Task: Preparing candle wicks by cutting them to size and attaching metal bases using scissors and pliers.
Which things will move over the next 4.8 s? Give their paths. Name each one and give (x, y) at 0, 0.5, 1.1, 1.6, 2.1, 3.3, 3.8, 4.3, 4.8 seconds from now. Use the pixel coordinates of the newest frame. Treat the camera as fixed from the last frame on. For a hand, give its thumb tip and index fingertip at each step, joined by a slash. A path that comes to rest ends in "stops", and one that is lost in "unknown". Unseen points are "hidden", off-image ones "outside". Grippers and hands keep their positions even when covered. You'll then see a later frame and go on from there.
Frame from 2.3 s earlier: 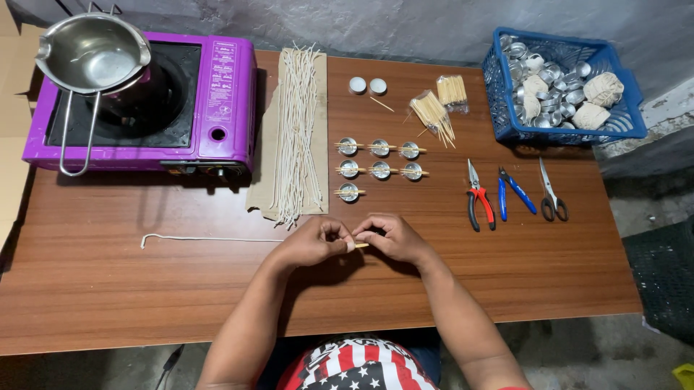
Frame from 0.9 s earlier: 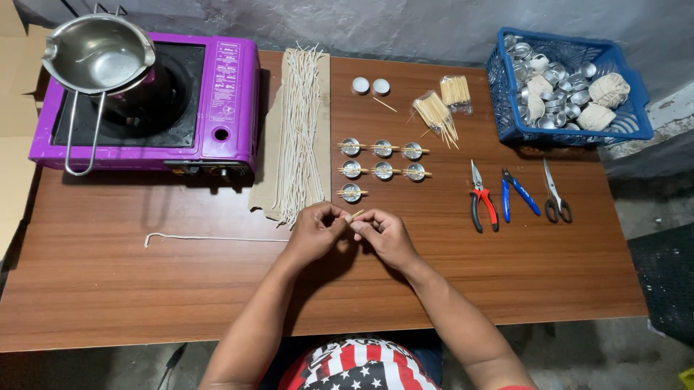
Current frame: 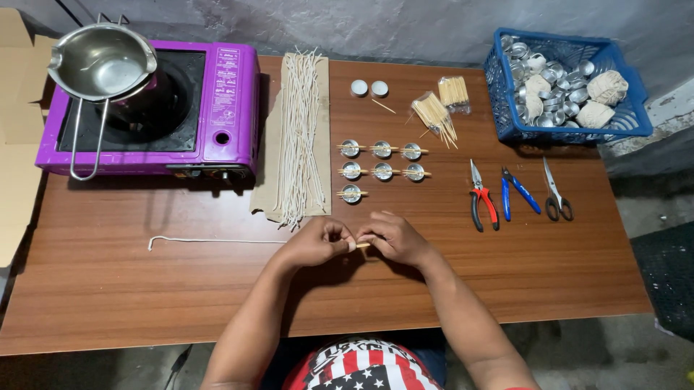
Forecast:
small bundle of wooden toothpicks: (359, 246) (352, 229) (355, 217) (358, 232) (355, 238) (356, 229) (358, 246) (358, 219) (364, 214)
left hand: (352, 246)/(354, 247) (348, 228)/(348, 232) (352, 221)/(353, 220) (352, 237)/(353, 236) (353, 243)/(351, 245) (352, 233)/(351, 234) (352, 247)/(351, 251) (354, 221)/(354, 222) (359, 223)/(360, 220)
right hand: (360, 237)/(360, 237) (354, 231)/(356, 230) (358, 222)/(354, 222) (360, 230)/(356, 232) (362, 236)/(365, 234) (358, 230)/(357, 232) (360, 241)/(362, 238) (360, 226)/(359, 222) (367, 221)/(366, 215)

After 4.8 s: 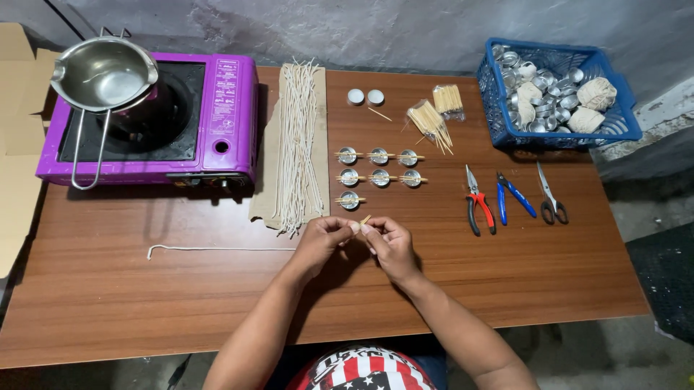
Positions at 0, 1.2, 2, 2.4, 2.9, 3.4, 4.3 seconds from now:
small coil of metal wire: hidden (387, 242) (381, 233) (380, 237) (406, 234) stops
blue-handled wire cutters: (510, 194) (510, 194) (509, 191) (466, 229) (373, 263) stops
right hand: (366, 229)/(364, 224) (392, 239)/(390, 234) (499, 202)/(527, 189) (483, 241)/(448, 217) (380, 267)/(359, 260) (375, 264)/(355, 257) (372, 262)/(355, 259)

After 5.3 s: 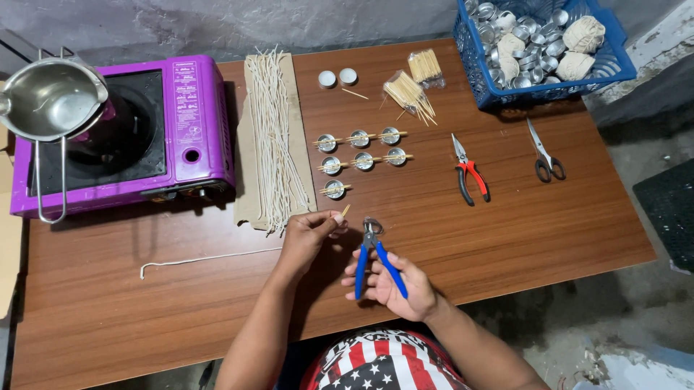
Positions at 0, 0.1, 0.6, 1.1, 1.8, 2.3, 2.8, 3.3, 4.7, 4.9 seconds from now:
blue-handled wire cutters: (375, 259) (389, 257) (498, 152) (493, 151) (497, 159) stops
left hand: (340, 218)/(344, 216) (339, 217)/(340, 214) (342, 217)/(342, 215) (339, 216)/(340, 214) (334, 220)/(334, 206) (342, 221)/(343, 216) stops
right hand: (388, 254)/(354, 253) (407, 252)/(363, 251) (486, 161)/(506, 148) (485, 161)/(503, 142) (353, 217)/(351, 216) stops

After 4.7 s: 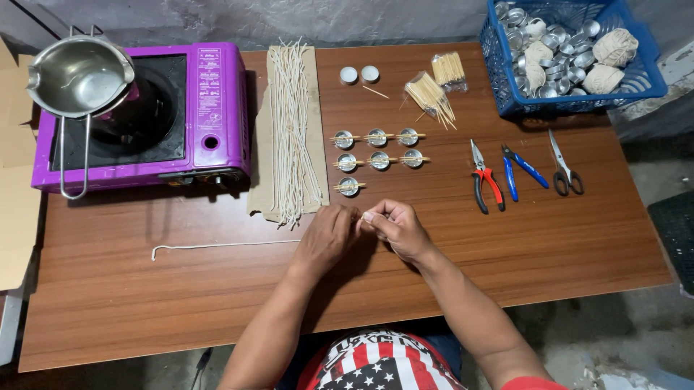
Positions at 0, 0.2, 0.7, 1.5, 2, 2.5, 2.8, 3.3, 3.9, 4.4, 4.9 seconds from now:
small bundle of wooden toothpicks: (361, 218) (363, 214) (357, 218) (357, 220) (363, 220) (366, 216) (362, 210) (357, 207) (345, 202) (349, 205) (354, 207)
red and black needle-nose pliers: (484, 174) (484, 174) (484, 174) (484, 174) (484, 174) (484, 174) (484, 174) (484, 175) (406, 231) (374, 246) (372, 246)
left hand: (360, 222)/(356, 214) (361, 218)/(358, 212) (358, 221)/(359, 215) (360, 224)/(359, 217) (358, 223)/(357, 217) (361, 224)/(362, 221) (351, 215)/(351, 215) (351, 210)/(348, 214) (338, 206)/(332, 212) (344, 209)/(337, 216) (346, 212)/(341, 217)
right hand: (366, 215)/(364, 216) (369, 211)/(366, 212) (365, 213)/(362, 213) (365, 215)/(362, 214) (365, 218)/(365, 219) (374, 215)/(374, 213) (460, 180)/(488, 170) (472, 183)/(484, 190) (415, 244)/(395, 231) (375, 264)/(375, 273) (377, 260)/(374, 269)

